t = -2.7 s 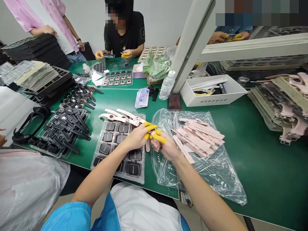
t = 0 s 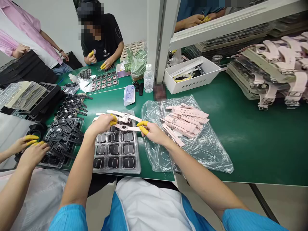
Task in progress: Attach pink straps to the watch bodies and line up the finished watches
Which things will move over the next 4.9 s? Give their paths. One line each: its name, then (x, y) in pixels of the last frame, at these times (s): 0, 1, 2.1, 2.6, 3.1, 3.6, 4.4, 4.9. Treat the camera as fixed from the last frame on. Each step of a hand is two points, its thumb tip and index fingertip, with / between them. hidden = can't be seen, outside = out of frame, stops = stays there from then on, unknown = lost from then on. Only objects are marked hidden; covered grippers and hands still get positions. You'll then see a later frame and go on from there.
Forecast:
watch body with black face: (114, 138) (114, 136) (135, 122) (136, 125) (137, 128) (136, 126) (138, 129) (139, 128)
pink perforated strap: hidden hidden (142, 131) (142, 132) (143, 133) (147, 140) (143, 142) (142, 142)
pink buckle strap: hidden hidden (145, 126) (146, 129) (146, 132) (147, 135) (145, 131) (146, 130)
left hand: (113, 121)/(116, 123) (115, 129)/(112, 129) (134, 126)/(141, 119) (134, 128)/(143, 120) (139, 131)/(143, 126) (140, 128)/(141, 124) (138, 131)/(146, 123) (136, 130)/(145, 122)
right hand: (140, 128)/(137, 127) (166, 111)/(166, 109) (138, 129)/(139, 131) (139, 126)/(141, 130) (139, 127)/(144, 133) (141, 125)/(144, 136) (136, 132)/(143, 138) (139, 130)/(142, 133)

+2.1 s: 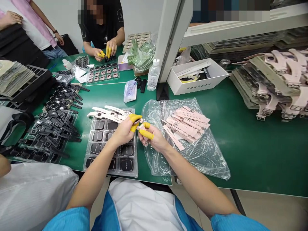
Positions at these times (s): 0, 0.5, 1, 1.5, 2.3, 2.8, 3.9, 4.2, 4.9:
watch body with black face: (138, 122) (139, 125) (140, 128) (139, 125) (140, 128) (141, 127) (141, 126) (132, 116) (112, 125)
pink perforated strap: (144, 132) (143, 132) (144, 134) (147, 143) (140, 144) (139, 144) (139, 141) (134, 136) (101, 123)
pink buckle strap: (146, 126) (146, 129) (146, 132) (147, 135) (145, 131) (146, 130) (146, 127) (140, 119) (122, 123)
left hand: (134, 125)/(143, 118) (134, 128)/(145, 120) (140, 131)/(144, 125) (141, 128)/(142, 124) (138, 130)/(147, 123) (136, 130)/(146, 122) (140, 128)/(145, 120) (130, 121)/(135, 110) (106, 126)/(106, 126)
right hand: (140, 129)/(140, 131) (141, 127)/(142, 130) (141, 127)/(145, 134) (143, 126)/(145, 137) (138, 133)/(143, 139) (140, 130)/(143, 134) (143, 124)/(144, 128) (145, 125)/(144, 124) unknown

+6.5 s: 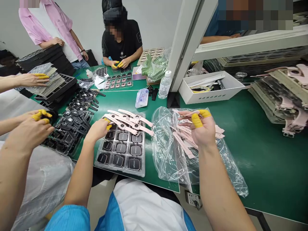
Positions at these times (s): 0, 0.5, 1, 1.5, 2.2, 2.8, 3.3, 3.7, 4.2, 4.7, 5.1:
watch body with black face: (110, 126) (144, 119) (151, 124) (153, 127) (152, 129) (151, 130) (151, 129) (147, 124) (152, 125) (153, 126) (152, 128)
pink perforated strap: (186, 115) (163, 122) (154, 131) (157, 133) (157, 135) (155, 137) (156, 136) (159, 141) (151, 139) stops
pink buckle strap: (187, 121) (162, 127) hidden hidden hidden hidden hidden hidden (156, 130) (156, 131) (155, 133)
left hand: (109, 125)/(109, 126) (146, 119)/(144, 117) (145, 130)/(157, 122) (145, 130)/(158, 125) (150, 132)/(156, 128) (149, 131)/(155, 130) (150, 131)/(155, 129) (151, 124)/(149, 123) (148, 128)/(155, 121) (149, 130)/(160, 123) (151, 132)/(159, 126)
right hand: (194, 114)/(189, 116) (159, 123)/(161, 124) (152, 129)/(151, 132) (154, 128)/(155, 133) (154, 128)/(156, 134) (153, 128)/(156, 136) (153, 127)/(155, 135) (154, 128)/(153, 136) (154, 127)/(155, 131) stops

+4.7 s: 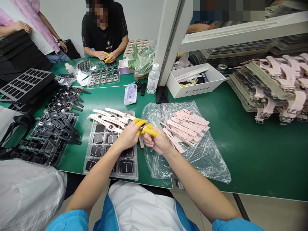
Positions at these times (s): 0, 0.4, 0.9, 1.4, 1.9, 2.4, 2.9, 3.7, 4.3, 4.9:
watch body with black face: (142, 126) (142, 128) (143, 127) (142, 128) (143, 127) (126, 126) (98, 130) stops
watch body with black face: hidden hidden hidden hidden hidden (127, 138) (127, 138) (127, 138) (127, 137) (139, 129)
pink perforated strap: (141, 141) (141, 141) (140, 142) (142, 143) (140, 142) (115, 123) hidden hidden (91, 125) (91, 125)
pink buckle strap: (146, 129) (146, 131) (146, 130) (144, 131) (145, 131) (135, 128) (108, 130) stops
pink perforated strap: hidden hidden hidden hidden hidden hidden hidden (169, 113) (159, 120) (144, 138)
pink buckle strap: hidden hidden hidden hidden hidden hidden hidden (169, 117) (161, 126) hidden
left hand: (139, 130)/(149, 121) (142, 132)/(149, 125) (142, 129)/(149, 123) (141, 131)/(145, 126) (141, 131)/(148, 122) (115, 122)/(118, 121) (90, 130)/(93, 130) (126, 131)/(127, 129) (126, 140)/(126, 142) (136, 133)/(145, 126)
right hand: (144, 128)/(146, 132) (142, 128)/(146, 132) (145, 128)/(146, 131) (143, 130)/(147, 131) (145, 126)/(146, 130) (146, 128)/(143, 127) (163, 124)/(163, 124) (173, 111)/(169, 111) (158, 120)/(158, 112) (140, 135)/(140, 139)

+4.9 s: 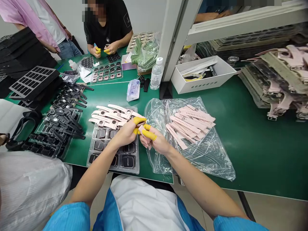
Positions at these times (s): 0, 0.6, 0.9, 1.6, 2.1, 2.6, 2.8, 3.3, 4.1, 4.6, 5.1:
watch body with black face: (141, 124) (142, 125) (141, 124) (141, 124) (142, 126) (143, 128) (143, 128) (145, 126) (141, 127) (114, 112) (142, 125)
pink perforated strap: (145, 133) (145, 133) (145, 132) (145, 132) (146, 134) (147, 135) (148, 135) (149, 135) (150, 137) (131, 129) (141, 139)
left hand: (138, 128)/(146, 121) (137, 128)/(148, 120) (137, 127)/(147, 120) (137, 127)/(147, 119) (137, 129)/(147, 121) (137, 130)/(149, 122) (137, 130)/(149, 122) (138, 130)/(148, 122) (142, 130)/(146, 123) (123, 112)/(122, 107) (139, 127)/(149, 119)
right hand: (141, 130)/(142, 134) (144, 128)/(144, 134) (143, 127)/(145, 132) (145, 126)/(145, 132) (145, 128)/(147, 136) (143, 131)/(147, 135) (143, 130)/(146, 134) (144, 129)/(148, 133) (145, 125)/(148, 133) (142, 127)/(146, 130) (143, 127)/(145, 131)

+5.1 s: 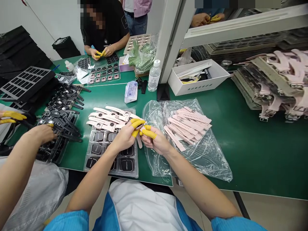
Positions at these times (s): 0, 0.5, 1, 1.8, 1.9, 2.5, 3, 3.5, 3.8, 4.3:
watch body with black face: (140, 127) (141, 127) (140, 130) (140, 132) (141, 131) (130, 129) (126, 141) (127, 135) stops
watch body with black face: hidden hidden hidden hidden hidden hidden hidden (111, 136) (111, 136) (116, 115)
pink perforated strap: (140, 141) (138, 142) hidden hidden hidden hidden (114, 142) (117, 131) stops
pink buckle strap: (144, 130) (145, 131) (144, 134) (146, 135) (145, 135) (138, 132) (138, 142) (140, 140) stops
pair of pink straps: hidden hidden hidden hidden hidden hidden hidden hidden (173, 119) (172, 112)
left hand: (137, 130)/(147, 121) (138, 131)/(147, 122) (139, 133)/(145, 126) (138, 135)/(142, 131) (138, 134)/(143, 129) (119, 132)/(123, 130) (114, 134)/(117, 136) (111, 137)/(112, 135) (111, 139)/(115, 136) (118, 120)/(116, 115)
right hand: (142, 129)/(143, 134) (142, 129)/(144, 133) (140, 130)/(144, 134) (140, 131)/(145, 134) (140, 130)/(144, 134) (141, 137)/(140, 140) (144, 142)/(141, 143) (167, 119)/(165, 117) (174, 121)/(173, 120) (177, 109)/(168, 110)

